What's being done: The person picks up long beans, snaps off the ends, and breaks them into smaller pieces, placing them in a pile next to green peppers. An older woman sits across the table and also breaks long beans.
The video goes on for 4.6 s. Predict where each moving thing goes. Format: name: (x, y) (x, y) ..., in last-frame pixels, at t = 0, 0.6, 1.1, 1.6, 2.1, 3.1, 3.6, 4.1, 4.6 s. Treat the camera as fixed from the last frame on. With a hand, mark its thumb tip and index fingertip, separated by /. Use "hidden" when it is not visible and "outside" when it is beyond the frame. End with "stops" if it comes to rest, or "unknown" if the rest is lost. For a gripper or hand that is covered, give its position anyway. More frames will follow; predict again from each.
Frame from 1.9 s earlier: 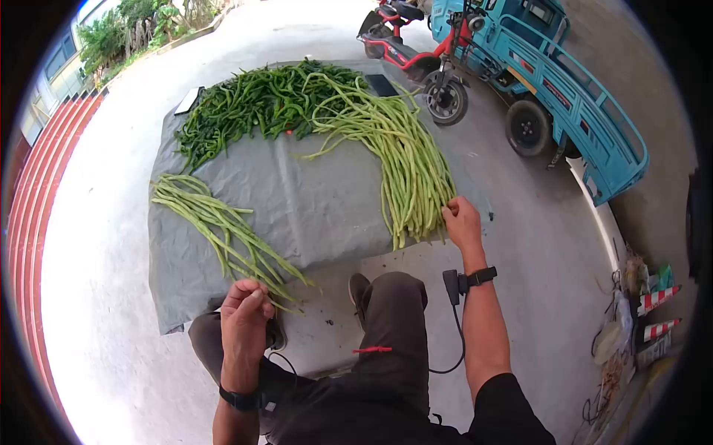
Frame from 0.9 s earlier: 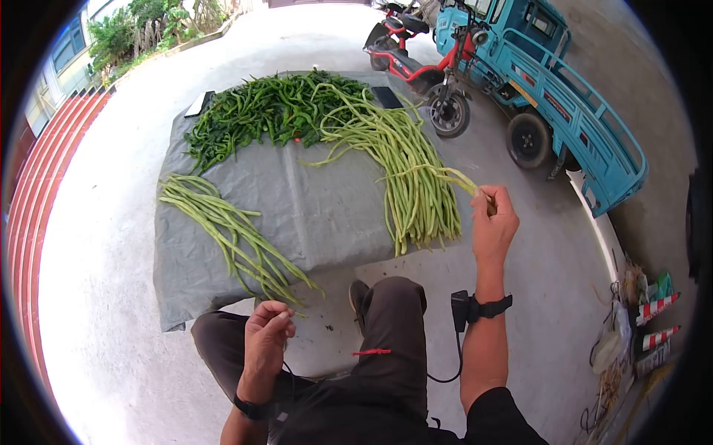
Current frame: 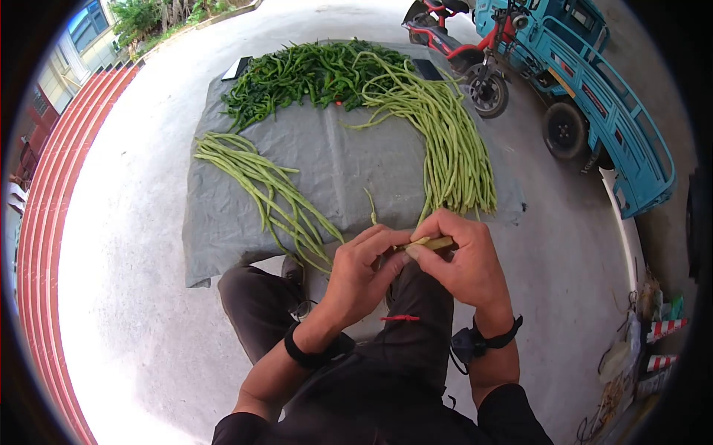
pair of yellowish long beans: (405, 245) (401, 262) (397, 264) (395, 266) (406, 259) (326, 246) (311, 244) (289, 244) (270, 243)
left hand: (404, 257)/(411, 233) (399, 253)/(401, 246) (391, 254)/(388, 251) (391, 259)/(389, 254) (404, 274)/(403, 260) (244, 209)/(271, 198) (219, 210)/(236, 200) (212, 215)/(230, 208) (200, 216)/(216, 213)
right hand: (416, 249)/(423, 241) (409, 246)/(418, 234) (406, 249)/(411, 245) (402, 260)/(405, 250) (410, 256)/(418, 251) (386, 282)/(373, 271) (385, 275)/(379, 257) (382, 279)/(378, 263) (361, 274)/(355, 260)

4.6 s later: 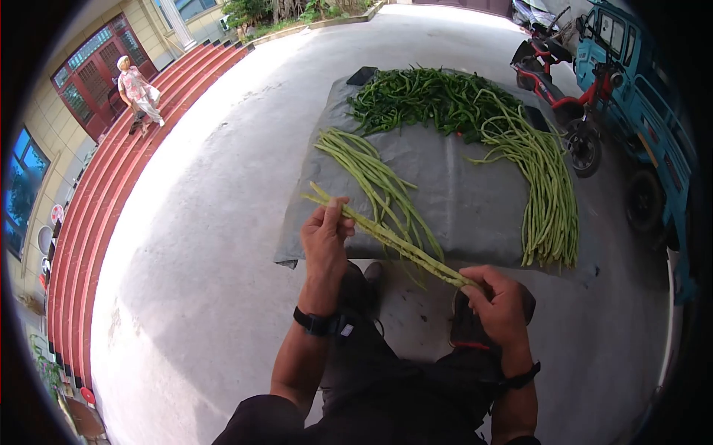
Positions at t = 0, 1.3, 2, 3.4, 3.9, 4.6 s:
pair of yellowish long beans: (397, 243) (368, 173) (366, 168) hidden hidden hidden
thick pale green long bean: hidden hidden hidden (550, 182) (548, 182) (483, 161)
left hand: (333, 200)/(347, 202) (329, 143)/(334, 149) (331, 141)/(309, 140) (471, 200)/(471, 199) (464, 200)/(465, 200) (472, 182)/(470, 166)
right hand: (468, 290)/(466, 277) (409, 204)/(416, 198) (388, 191)/(394, 183) (551, 221)/(557, 225) (558, 213)/(559, 215) (480, 176)/(475, 165)

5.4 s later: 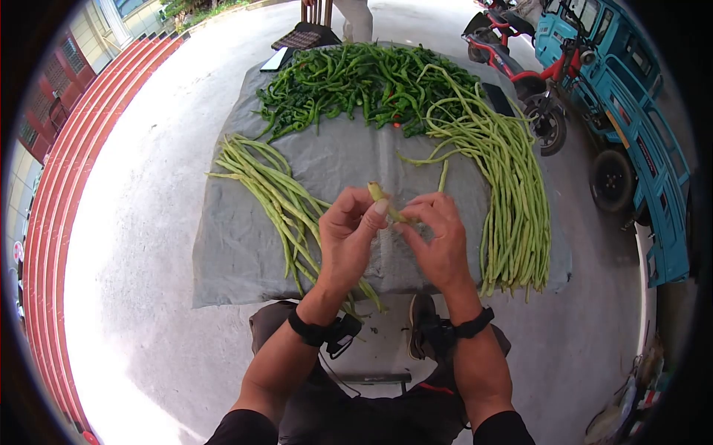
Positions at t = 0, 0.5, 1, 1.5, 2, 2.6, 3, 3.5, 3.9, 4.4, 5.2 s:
thick pale green long bean: (423, 211) (374, 207) (370, 206) (350, 235) (334, 221) (298, 207) (288, 182) (273, 177) hidden hidden hidden
left hand: (382, 204)/(386, 200) (282, 177)/(293, 179) (294, 180)/(306, 170) (304, 179)/(314, 177) (306, 185)/(323, 188) (258, 189)/(271, 184) (241, 194)/(250, 191) (238, 195)/(242, 189) (241, 197)/(242, 191) (245, 197)/(248, 191) (271, 195)/(275, 192)
right hand: (403, 225)/(409, 213) (398, 227)/(403, 217) (395, 225)/(398, 223) (375, 253)/(375, 255) (354, 249)/(357, 247) (304, 208)/(305, 219) (278, 169)/(283, 177) (260, 165)/(264, 171) (273, 167)/(284, 167) (282, 170)/(292, 167) (486, 152)/(481, 153)

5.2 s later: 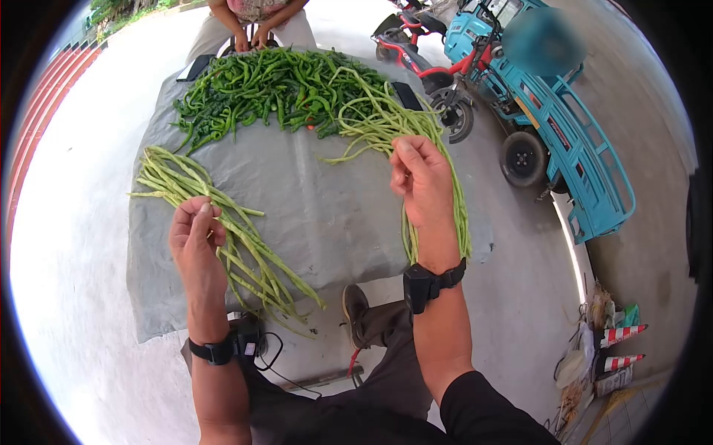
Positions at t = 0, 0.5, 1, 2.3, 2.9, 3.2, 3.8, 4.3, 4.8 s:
slender green long bean: hidden (439, 174) (445, 160) (356, 202) (308, 186) (278, 193) (253, 217) (238, 238) (229, 234)
left hand: (204, 205)/(207, 202) (226, 206)/(228, 204) (249, 207)/(250, 204) (288, 217)/(299, 206) (122, 215)/(132, 199) (117, 219)/(130, 207) (137, 205)/(139, 197) (132, 210)/(136, 205) (140, 194)/(144, 192)
right hand: (404, 144)/(399, 145) (450, 204)/(458, 207) (460, 192)/(463, 197) (346, 211)/(348, 199) (389, 190)/(392, 180) (378, 203)/(381, 196) (353, 262)/(352, 261) (331, 286)/(323, 287) (333, 291)/(325, 286)

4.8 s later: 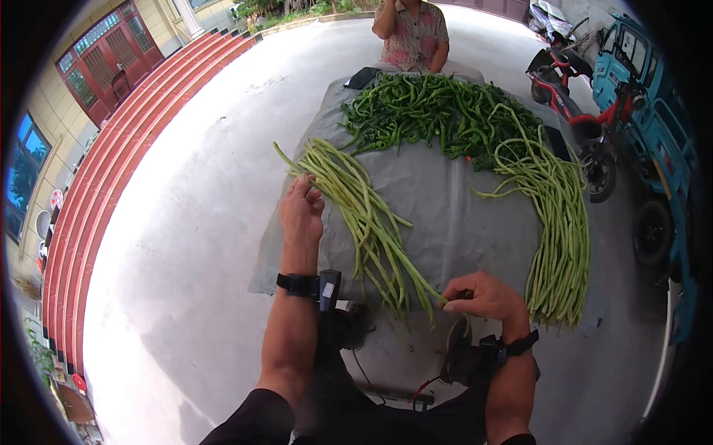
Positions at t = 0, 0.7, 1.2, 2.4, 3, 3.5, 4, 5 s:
slender green long bean: (379, 231) (374, 218) (376, 221) hidden hidden hidden hidden hidden
curved light green long bean: hidden hidden hidden hidden hidden (585, 246) (597, 238) (536, 221)
left hand: (302, 175)/(306, 174) (330, 152)/(325, 156) (326, 156)/(320, 152) (415, 189)/(417, 186) (414, 206)/(416, 201) (414, 207)/(416, 206) (418, 210)/(420, 208) (457, 247)/(457, 245)
right hand: (449, 310)/(444, 305) (438, 291)/(439, 286) (434, 287)/(438, 283) (439, 279)/(445, 275) (594, 256)/(596, 256) (580, 261)/(585, 261) (598, 246)/(596, 250) (517, 232)/(512, 233)

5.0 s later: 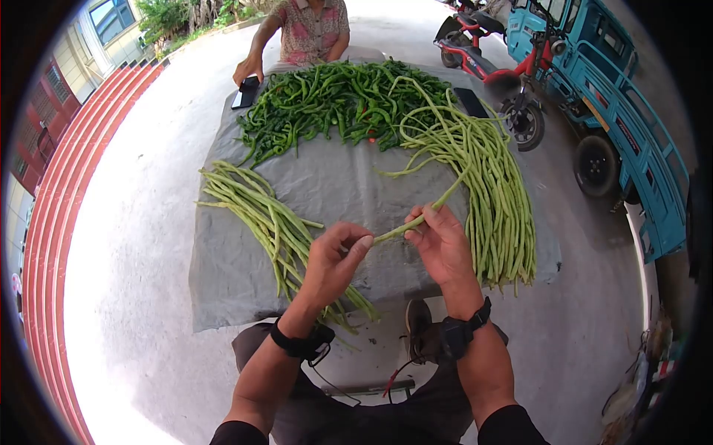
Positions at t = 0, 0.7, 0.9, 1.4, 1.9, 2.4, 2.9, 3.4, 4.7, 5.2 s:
curved light green long bean: (451, 190) (413, 216) (403, 219) (398, 221) (393, 215) (367, 201) (341, 212) (313, 231) (278, 236) hidden
left hand: (367, 241)/(368, 237) (345, 229)/(337, 224) (344, 231)/(338, 221) (329, 221)/(332, 206) (321, 220)/(326, 205) (266, 204)/(267, 190) (254, 203)/(257, 193) (254, 207)/(260, 196) (212, 200)/(207, 203) (213, 172)/(208, 176)
right hand: (431, 208)/(426, 210) (432, 207)/(422, 211) (426, 207)/(418, 212) (412, 216)/(407, 214) (421, 213)/(413, 210) (456, 196)/(444, 196) (437, 203)/(427, 205) (403, 245)/(393, 239) (336, 278)/(334, 265) (309, 256)/(305, 243)

